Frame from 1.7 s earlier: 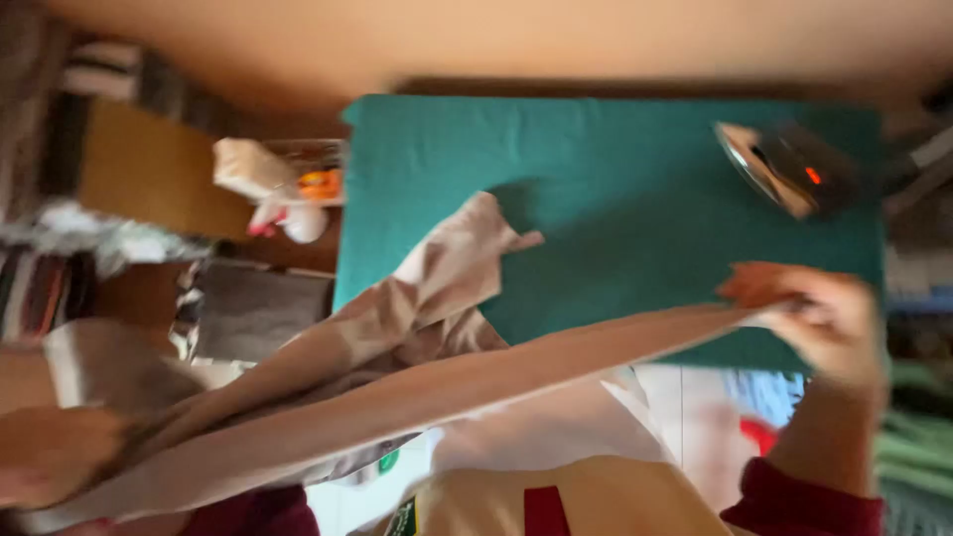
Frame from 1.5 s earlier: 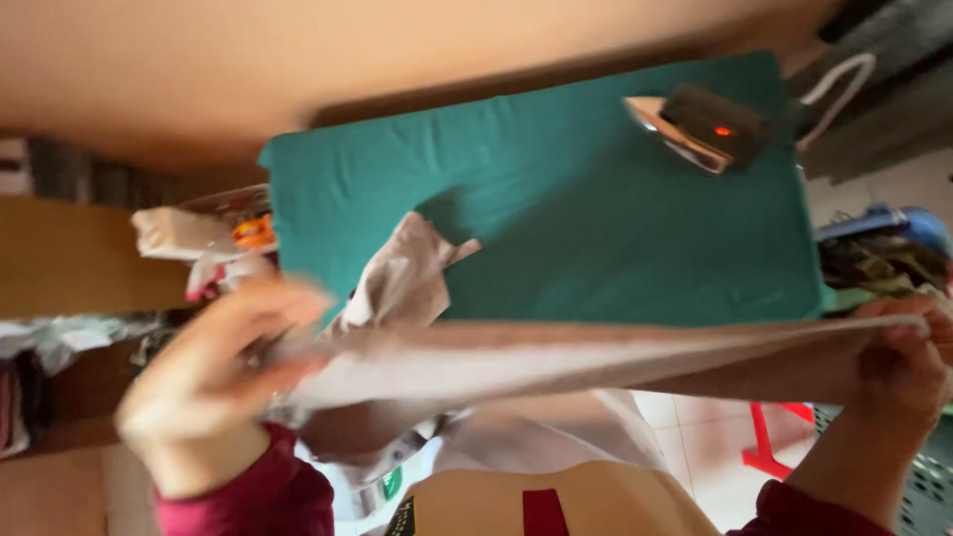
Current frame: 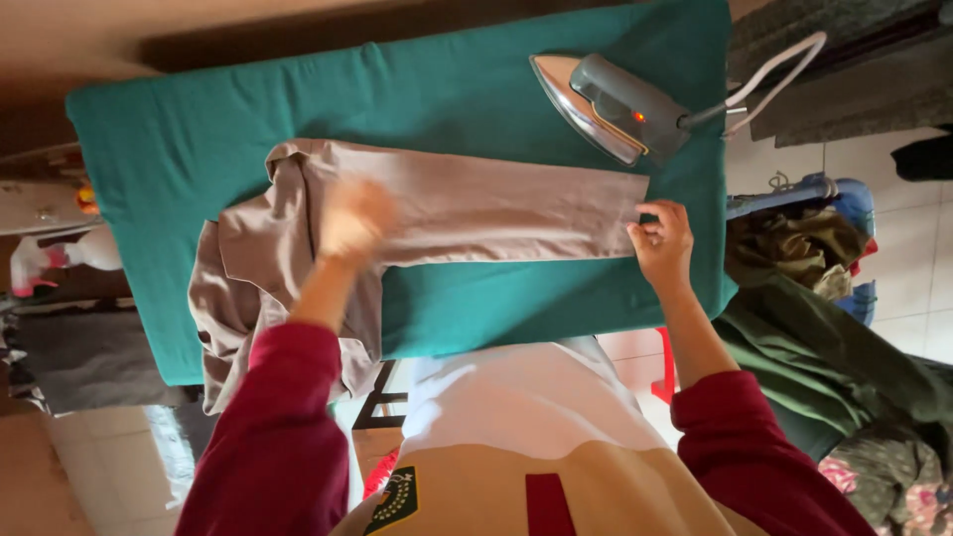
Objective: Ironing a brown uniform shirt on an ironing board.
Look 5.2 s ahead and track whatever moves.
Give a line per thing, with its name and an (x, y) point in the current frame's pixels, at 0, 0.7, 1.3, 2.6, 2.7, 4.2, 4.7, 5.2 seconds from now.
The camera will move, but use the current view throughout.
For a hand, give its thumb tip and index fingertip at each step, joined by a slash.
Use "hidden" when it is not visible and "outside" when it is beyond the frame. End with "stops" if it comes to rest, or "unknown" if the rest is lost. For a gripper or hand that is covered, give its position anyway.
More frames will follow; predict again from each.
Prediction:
brown uniform shirt: (350, 238) (360, 240) (365, 235) (361, 240) (361, 240) (312, 243) (251, 265) (189, 267)
grey electric iron: (614, 110) (614, 110) (614, 110) (578, 280) (570, 280) (505, 193) (381, 152) (436, 241)
left hand: (376, 208)/(367, 197) (446, 216)/(449, 192) (497, 194)/(494, 184) (498, 196)/(507, 160) (496, 197)/(507, 162) (293, 150)/(292, 143) (310, 179)/(296, 160) (350, 302)/(339, 260)
right hand: (632, 228)/(638, 211) (636, 227)/(643, 204) (667, 178)/(666, 166) (541, 297)/(563, 285) (538, 293)/(558, 281) (452, 215)/(480, 196) (325, 148)/(360, 133) (392, 245)/(415, 226)

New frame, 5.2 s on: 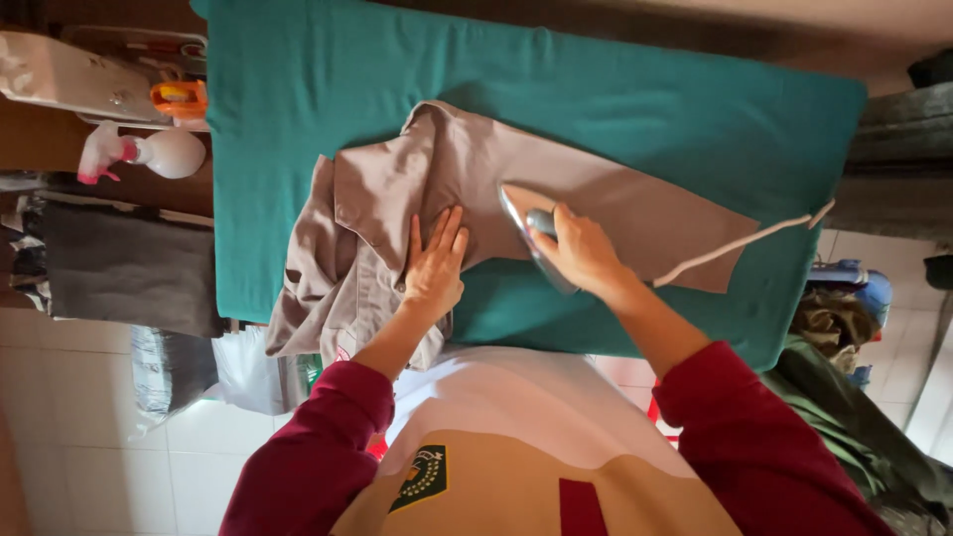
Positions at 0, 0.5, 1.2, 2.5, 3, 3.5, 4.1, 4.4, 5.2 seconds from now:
grey electric iron: (551, 235) (528, 254) (502, 176) (511, 128) (529, 124) (554, 145) (579, 153) (623, 183) (675, 246)
left hand: (451, 272)/(460, 229) (438, 187)/(443, 157) (451, 170)/(445, 134) (449, 163)/(436, 126) (448, 166)/(436, 128) (501, 164)/(483, 114) (504, 170)/(485, 122) (518, 175)/(485, 129) (531, 255)/(522, 231)
right hand: (535, 230)/(558, 217) (509, 245)/(533, 237) (485, 155)/(514, 157) (498, 108)/(530, 114) (508, 93)/(540, 99) (542, 123)/(574, 128) (554, 133)/(583, 136) (595, 161)/(623, 160) (638, 263)/(641, 241)

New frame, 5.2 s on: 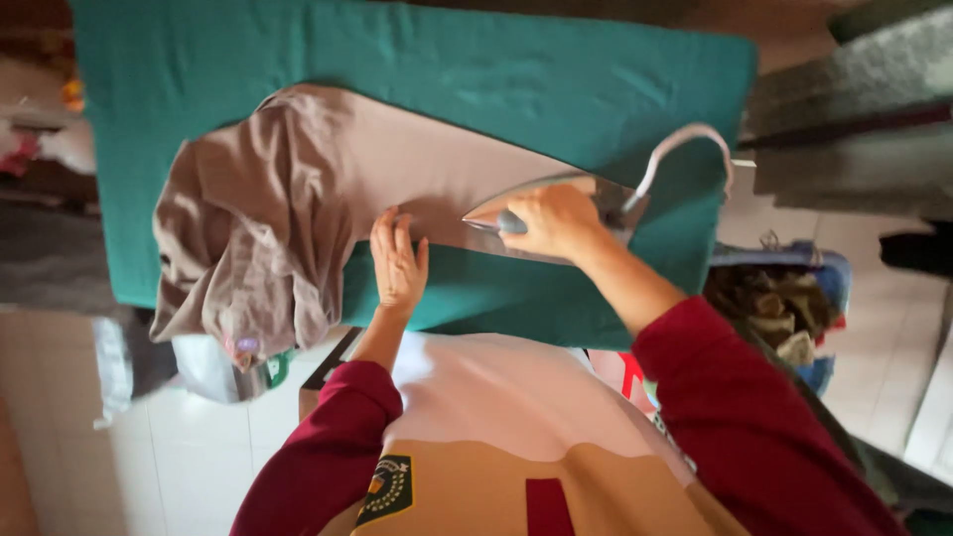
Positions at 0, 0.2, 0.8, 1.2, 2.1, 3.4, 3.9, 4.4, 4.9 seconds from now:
grey electric iron: (543, 216) (555, 236) (514, 254) (405, 252) (327, 188) (315, 138) (321, 128) (338, 157) (335, 179)
left hand: (421, 238)/(404, 213) (422, 242)/(405, 219) (354, 257)/(349, 227) (338, 258)/(331, 235) (298, 191)/(292, 183) (283, 156)/(269, 116) (281, 156)/(268, 118) (278, 161)/(270, 127) (282, 199)/(283, 185)
right hand: (511, 236)/(518, 214) (519, 249)/(535, 233) (481, 264)/(500, 244) (372, 254)/(402, 242) (292, 180)/(328, 172) (283, 116)/(325, 119) (297, 104)/(336, 110) (308, 149)/(345, 135) (303, 174)/(337, 163)

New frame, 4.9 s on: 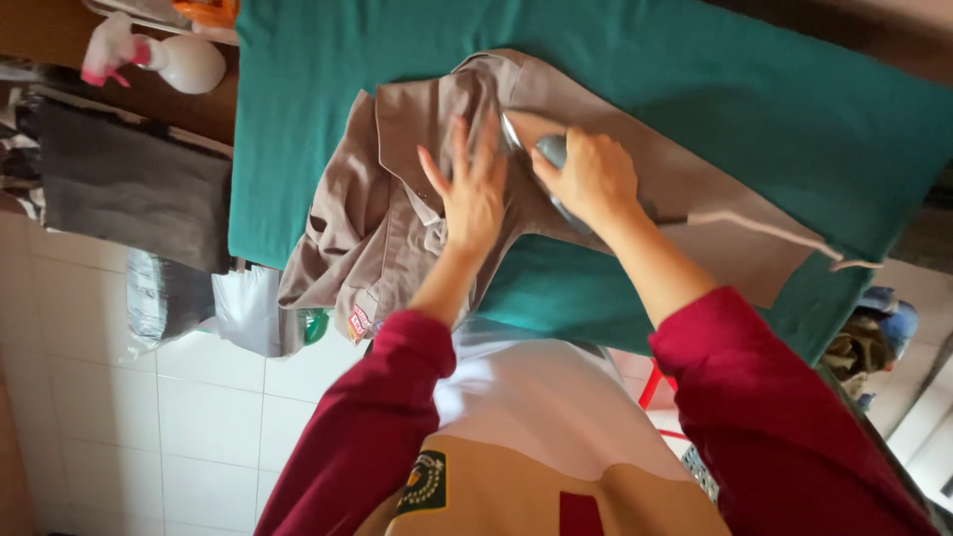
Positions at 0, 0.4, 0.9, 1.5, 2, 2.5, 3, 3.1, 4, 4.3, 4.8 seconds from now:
grey electric iron: (566, 167) (550, 196) (577, 264) (570, 218) (567, 152) (622, 150) (698, 172) (688, 217) (774, 241) (758, 279) (862, 251)
left hand: (483, 169)/(487, 154) (497, 235)/(496, 196) (498, 233)/(495, 195) (491, 130)/(498, 81) (495, 136)/(500, 89) (500, 136)/(505, 91) (612, 208)/(612, 150) (615, 208)/(618, 150) (623, 208)/(616, 150) (677, 277)/(690, 226) (684, 287)/(689, 246)
right hand: (534, 153)/(568, 148) (527, 186)/(554, 179) (560, 254)/(587, 250) (555, 195)/(580, 199) (559, 112)/(577, 131) (622, 115)/(646, 128) (708, 138)/(732, 155) (692, 187)/(714, 200) (783, 209)/(802, 219) (757, 256)/(775, 269) (871, 216)/(896, 229)

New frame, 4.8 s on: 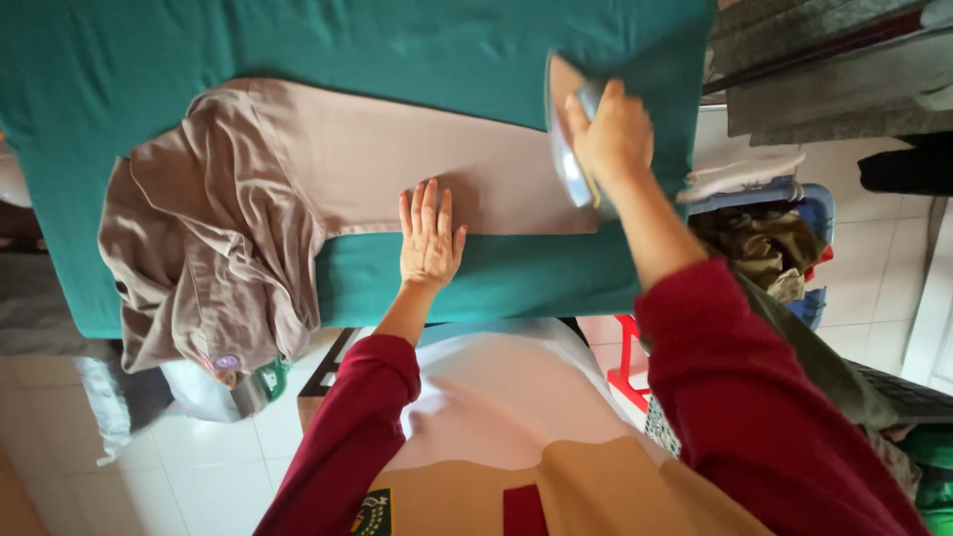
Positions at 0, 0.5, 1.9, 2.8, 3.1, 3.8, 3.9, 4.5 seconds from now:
grey electric iron: (584, 134) (584, 186) (509, 208) (415, 187) (428, 191) (379, 237) (361, 220) (298, 188)
left hand: (463, 228)/(444, 187) (425, 215)/(399, 187) (355, 228)/(323, 214) (344, 234)/(309, 220) (337, 238)/(301, 226) (288, 198)/(273, 171) (278, 190)/(257, 157) (266, 188)/(234, 156)
right hand: (567, 98)/(604, 101) (574, 157)/(606, 158) (475, 213)/(503, 190) (379, 196)/(402, 167) (390, 205)/(409, 176) (339, 225)/(373, 209) (322, 205)/(359, 194) (267, 170)/(304, 157)

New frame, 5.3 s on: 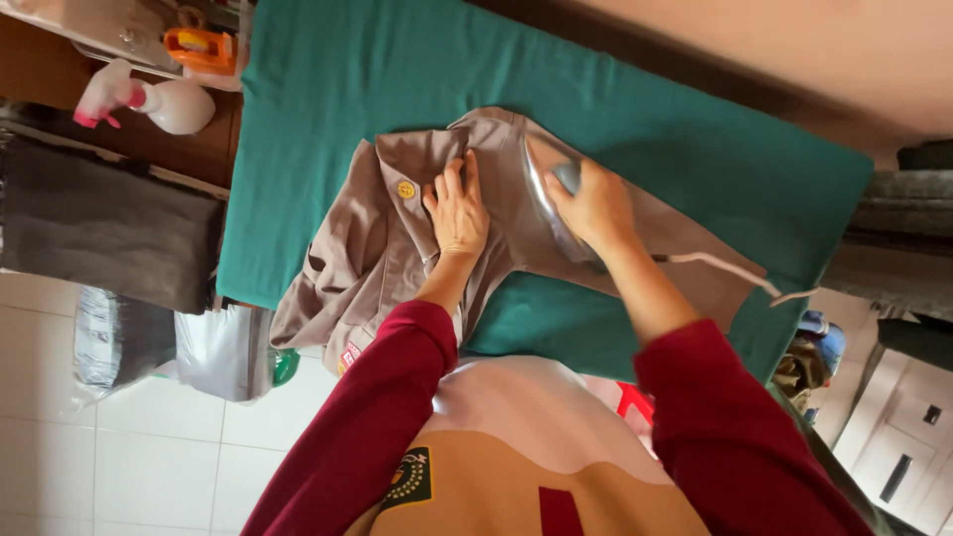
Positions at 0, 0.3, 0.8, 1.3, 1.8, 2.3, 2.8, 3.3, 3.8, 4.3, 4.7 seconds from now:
grey electric iron: (563, 197) (552, 185) (532, 223) (536, 236) (554, 274) (537, 173) (583, 233) (602, 265) (713, 234) (698, 273) (777, 264)
left hand: (469, 195)/(466, 152) (471, 196)/(466, 155) (468, 195)/(466, 174) (467, 199)/(468, 175) (475, 196)/(479, 166) (474, 188)/(473, 144) (471, 190)/(471, 143) (473, 189)/(474, 142) (581, 254)/(585, 207) (600, 262)/(601, 215) (603, 265)/(602, 217)
right hand: (546, 175)/(578, 174) (530, 174)/(560, 163) (511, 214)/(541, 206) (514, 219)/(544, 214) (533, 261)/(561, 259) (530, 144)/(556, 154) (569, 220)/(603, 218) (596, 244)/(623, 248) (718, 204)/(739, 218) (698, 254)/(715, 267) (785, 237)/(804, 253)

